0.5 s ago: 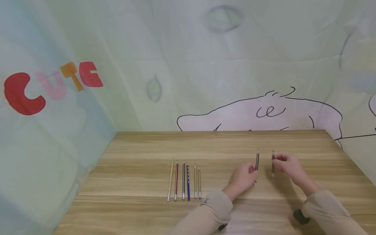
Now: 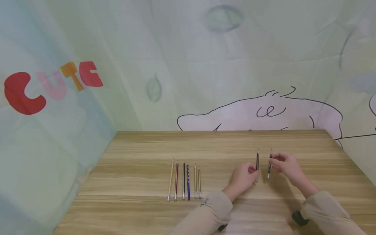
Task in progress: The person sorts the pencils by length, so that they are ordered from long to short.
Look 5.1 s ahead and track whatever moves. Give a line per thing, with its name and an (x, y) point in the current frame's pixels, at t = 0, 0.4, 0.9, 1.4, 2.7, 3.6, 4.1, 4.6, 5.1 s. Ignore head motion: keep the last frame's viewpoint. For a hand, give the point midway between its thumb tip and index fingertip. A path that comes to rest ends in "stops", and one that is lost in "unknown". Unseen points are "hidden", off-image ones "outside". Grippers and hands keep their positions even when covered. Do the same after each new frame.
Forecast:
dark blue striped pencil: (257, 164) (257, 165) (257, 167) (256, 168) (248, 166) (230, 162) (217, 164) (211, 171) (210, 178)
short black patterned pencil: (270, 163) (266, 166) (264, 169) (263, 170) (257, 168) (248, 170) (247, 170) (244, 171) (240, 173)
left hand: (250, 170) (250, 171) (250, 172) (250, 173) (242, 170) (224, 166) (211, 169) (205, 177) (203, 182)
right hand: (261, 158) (257, 160) (255, 162) (254, 163) (248, 161) (239, 164) (238, 164) (235, 165) (231, 167)

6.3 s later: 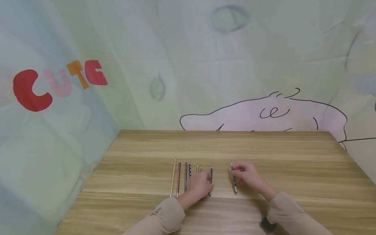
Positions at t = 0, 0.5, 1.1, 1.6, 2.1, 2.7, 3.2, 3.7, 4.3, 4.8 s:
short black patterned pencil: (234, 178) (225, 180) (218, 181) (215, 180) (211, 181) stops
right hand: (224, 170) (215, 172) (208, 173) (206, 174) stops

